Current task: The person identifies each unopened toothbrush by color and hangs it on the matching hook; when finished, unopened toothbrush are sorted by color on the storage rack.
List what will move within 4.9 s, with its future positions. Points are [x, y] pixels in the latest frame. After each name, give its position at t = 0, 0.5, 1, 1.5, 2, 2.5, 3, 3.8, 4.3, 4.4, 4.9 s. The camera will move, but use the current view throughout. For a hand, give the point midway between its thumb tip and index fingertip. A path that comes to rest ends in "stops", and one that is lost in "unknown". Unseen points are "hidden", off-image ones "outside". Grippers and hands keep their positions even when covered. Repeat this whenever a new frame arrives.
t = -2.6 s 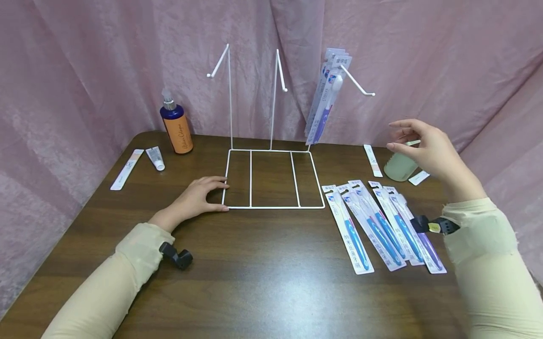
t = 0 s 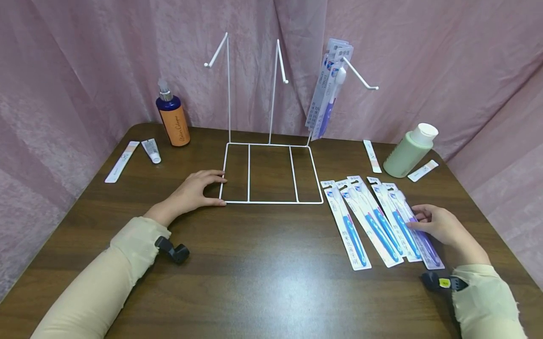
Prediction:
packaged purple toothbrush: [416, 229] [419, 227] [421, 226] [431, 212] [437, 186] [429, 153] [409, 135] [381, 137] [368, 132] [364, 129] [351, 116]
right hand: [405, 217] [410, 217] [414, 214] [426, 201] [434, 177] [430, 149] [410, 132] [383, 136] [370, 131] [366, 129] [353, 117]

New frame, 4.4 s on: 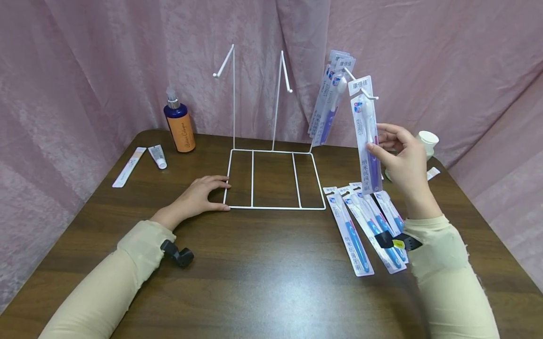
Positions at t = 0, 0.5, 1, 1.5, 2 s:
packaged purple toothbrush: [366, 136] [353, 123] [345, 116] [336, 110] [333, 105]
right hand: [368, 135] [355, 124] [346, 116] [336, 114] [344, 114]

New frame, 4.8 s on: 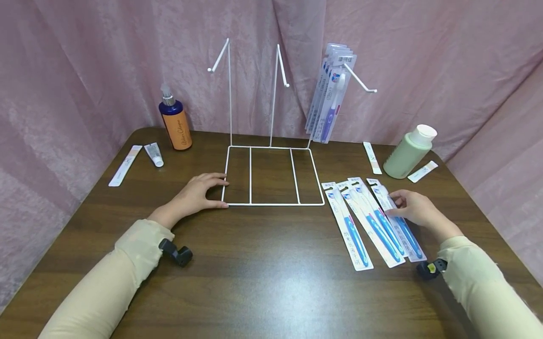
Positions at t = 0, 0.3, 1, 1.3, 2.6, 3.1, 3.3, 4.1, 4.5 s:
packaged blue toothbrush: [399, 223] [400, 222] [406, 216] [414, 202] [360, 139] [313, 131] [308, 129] [285, 115] [280, 102]
right hand: [383, 205] [383, 204] [395, 200] [406, 186] [360, 130] [315, 122] [309, 121] [286, 108] [281, 96]

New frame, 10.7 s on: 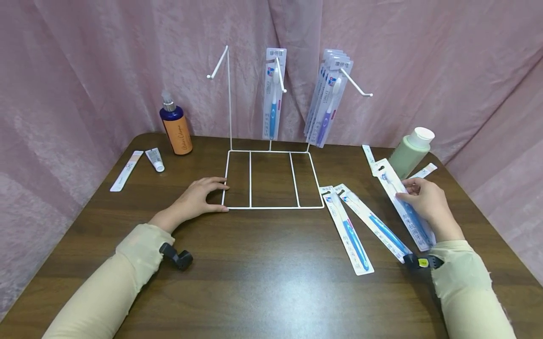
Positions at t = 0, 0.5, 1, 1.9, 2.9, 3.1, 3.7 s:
packaged blue toothbrush: [405, 204] [418, 181] [420, 147] [332, 127] [295, 133] [291, 130] [281, 114]
right hand: [395, 189] [412, 165] [417, 136] [335, 120] [295, 126] [293, 124] [283, 109]

